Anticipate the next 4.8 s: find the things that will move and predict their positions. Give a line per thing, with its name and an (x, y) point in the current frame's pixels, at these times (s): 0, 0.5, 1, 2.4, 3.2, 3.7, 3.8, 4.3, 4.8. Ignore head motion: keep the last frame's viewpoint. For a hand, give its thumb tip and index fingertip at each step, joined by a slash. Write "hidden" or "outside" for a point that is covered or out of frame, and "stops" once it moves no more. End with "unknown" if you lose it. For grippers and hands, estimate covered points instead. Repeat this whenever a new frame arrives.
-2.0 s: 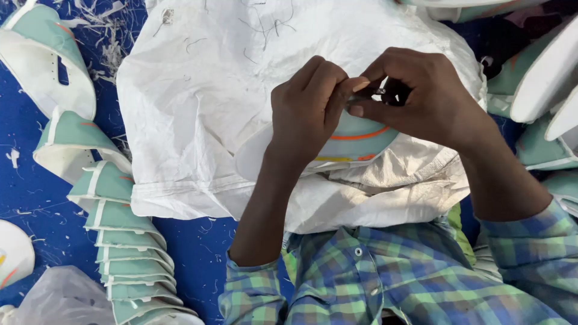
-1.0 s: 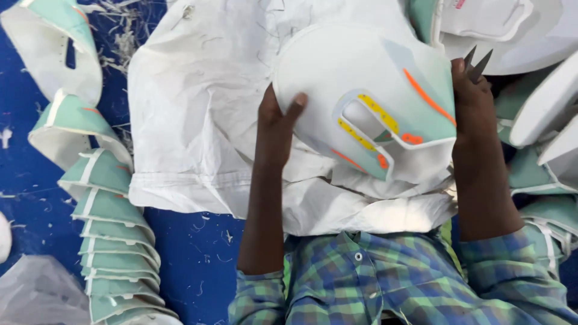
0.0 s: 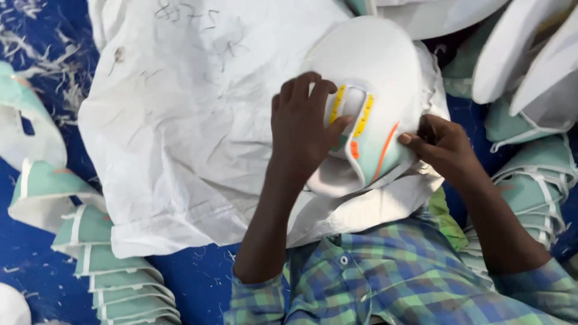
mint and white shoe upper: (361, 104) (364, 106) (349, 107) (285, 91) (260, 118) (305, 91) (322, 103) (328, 158) (342, 129)
small black thread snips: (426, 135) (424, 90) (398, 106) hidden (351, 89) (408, 58) (423, 56) (411, 84) (378, 98)
left hand: (349, 120)/(334, 90) (338, 103)/(340, 98) (269, 120)/(278, 108) (164, 130)/(152, 122) (223, 129)/(235, 114) (217, 136)/(194, 121) (222, 142)/(155, 122) (277, 124)/(274, 119) (293, 83)/(293, 81)
right hand: (404, 137)/(421, 146) (403, 111)/(419, 69) (377, 117)/(383, 85) (321, 133)/(316, 84) (319, 120)/(309, 67) (389, 72)/(382, 50) (415, 44)/(400, 32) (391, 89)/(375, 75) (357, 92)/(354, 53)

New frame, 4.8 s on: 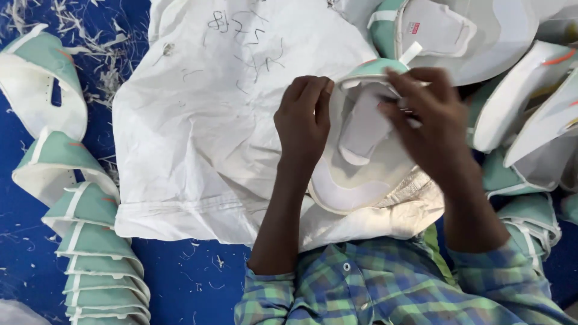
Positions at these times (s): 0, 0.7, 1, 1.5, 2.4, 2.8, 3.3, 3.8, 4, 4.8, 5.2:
mint and white shoe upper: (366, 135) (367, 137) (364, 132) (319, 68) (343, 84) (341, 80) (362, 117) hidden hidden hidden hidden
mint and white shoe upper: (456, 34) (456, 34) (456, 34) (456, 34) (456, 34) (456, 34) (456, 34) (456, 34) (456, 34) (416, 88) (326, 84)
mint and white shoe upper: hidden hidden hidden hidden hidden hidden hidden hidden hidden (515, 46) (452, 46)
small black thread snips: (408, 110) (439, 94) (438, 121) (397, 148) (400, 128) (409, 125) hidden hidden hidden (453, 120) (403, 101)
left hand: (330, 87)/(329, 85) (262, 99)/(272, 112) (239, 111)/(213, 90) (288, 101)/(278, 77) (258, 133)/(291, 99) (249, 144)/(275, 111) (272, 126)/(293, 108) (297, 115)/(314, 97) (301, 123)/(316, 102) (345, 143)/(317, 123) (288, 129)/(268, 136)
right hand: (389, 103)/(396, 67) (410, 80)/(431, 62) (419, 122)/(433, 100) (369, 151)/(378, 123) (380, 113)/(394, 88) (379, 121)/(399, 104) (428, 123)/(431, 103) (552, 103)/(556, 91) (446, 100)/(451, 80) (369, 145)/(361, 128) (383, 103)/(395, 73)

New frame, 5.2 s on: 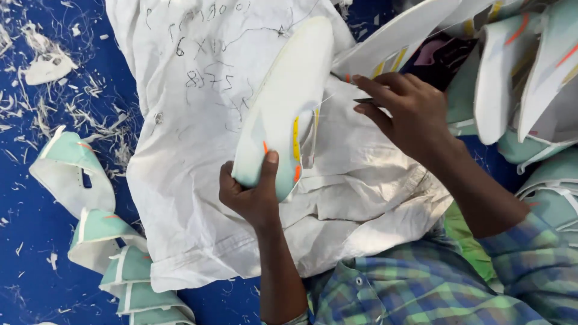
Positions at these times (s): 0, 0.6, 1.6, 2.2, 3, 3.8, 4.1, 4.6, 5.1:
mint and white shoe upper: (282, 113) (284, 123) (325, 119) (314, 120) stops
small black thread snips: (370, 102) hidden (396, 80) (347, 131) (340, 136) (338, 140) (350, 132) (384, 114) (406, 138)
left hand: (270, 155)/(254, 166) (271, 168)/(254, 170) (262, 141)/(250, 135) (332, 134)/(326, 129) (322, 157)/(319, 153) (335, 157)/(332, 155) (260, 175)/(271, 171) (299, 149)/(272, 126) (284, 148)/(268, 133)
right hand: (353, 109)/(354, 78) (343, 85)/(339, 65) (373, 86)/(373, 82) (351, 140)/(345, 125) (343, 143)/(340, 135) (341, 145)/(340, 140) (345, 139)/(346, 131) (371, 120)/(378, 104) (387, 117)/(385, 97)

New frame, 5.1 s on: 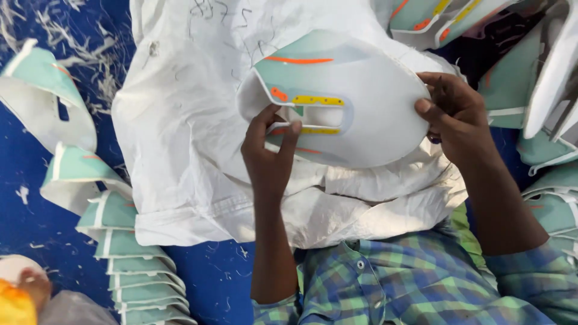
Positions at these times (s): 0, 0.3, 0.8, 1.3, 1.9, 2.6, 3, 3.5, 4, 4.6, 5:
mint and white shoe upper: (336, 101) (382, 84) (389, 74) (392, 68) (378, 74) (381, 77) (376, 76) (371, 73) (373, 70) (372, 69) (369, 67)
small black thread snips: (435, 131) (519, 53) (554, 54) (417, 146) (401, 108) (426, 97) (380, 106) (364, 102) (358, 100) (359, 110) (361, 137)
left hand: (297, 126)/(280, 106) (320, 137)/(310, 110) (329, 143)/(298, 110) (330, 116)/(334, 97) (360, 117)/(349, 79) (365, 103)/(365, 98) (360, 89)/(359, 93) (345, 83)/(349, 90) (344, 84)/(349, 90) (135, 145)/(129, 138) (285, 90)/(266, 69)
right hand: (419, 104)/(419, 80) (477, 64)/(486, 50) (485, 75)/(490, 67) (387, 152)/(389, 127) (382, 120)/(396, 84) (396, 102)/(400, 97) (372, 118)/(384, 101) (362, 112)/(372, 100) (356, 112)/(363, 97) (355, 123)/(364, 107) (357, 149)/(366, 131)

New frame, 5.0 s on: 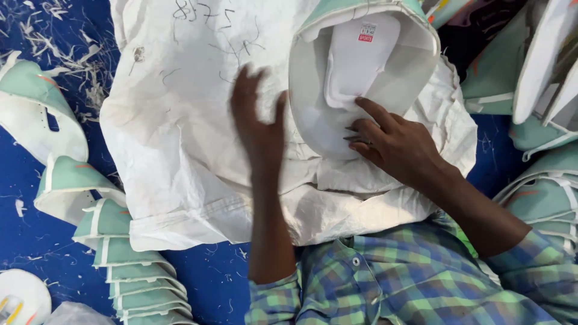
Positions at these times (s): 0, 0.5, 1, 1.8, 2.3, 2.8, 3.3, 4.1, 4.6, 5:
mint and white shoe upper: (361, 68) (375, 67) (356, 71) (361, 74) (354, 76) (351, 77) (350, 80) (348, 91) (349, 96) (346, 101)
small black thread snips: (358, 135) (358, 140) (353, 142) (399, 127) (438, 82) (436, 75) (420, 72) (419, 65) (420, 73) (395, 75)
left hand: (282, 93)/(262, 73) (363, 28)/(356, 25) (267, 40)/(206, 13) (400, 30)/(395, 11) (399, 64)/(402, 52) (393, 62)/(387, 59) (390, 63)/(386, 62) (401, 60)/(396, 54) (402, 60)/(396, 56) (393, 48)/(385, 43)
right hand: (354, 147)/(362, 129) (355, 151)/(359, 135) (351, 154)/(353, 136) (383, 132)/(390, 108) (411, 81)/(420, 62) (409, 79)/(423, 52) (400, 80)/(413, 60) (397, 81)/(407, 54) (401, 79)/(409, 62) (381, 81)/(393, 62)

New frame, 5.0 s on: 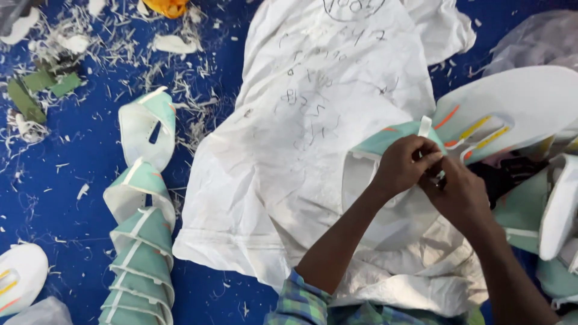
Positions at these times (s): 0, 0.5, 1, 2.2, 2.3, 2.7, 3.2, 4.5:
mint and white shoe upper: (393, 185) (407, 175) (405, 172) (416, 154) (421, 147) (404, 160) (392, 170) (394, 177)
small black thread snips: (437, 178) (403, 193) (412, 195) (458, 216) (465, 207) (460, 210) (480, 182) (464, 203)
left hand: (440, 157)/(435, 153) (389, 124)/(391, 122) (298, 118)/(303, 128) (366, 166)/(363, 153) (372, 172)/(367, 158) (347, 177)/(360, 164) (334, 167)/(375, 154) (335, 169)/(379, 159)
right hand: (425, 179)/(438, 168) (399, 201)/(407, 186) (401, 199)/(408, 182) (461, 179)/(465, 168) (464, 173)/(470, 167) (449, 175)/(449, 166) (457, 172)/(465, 151) (460, 178)/(453, 172)

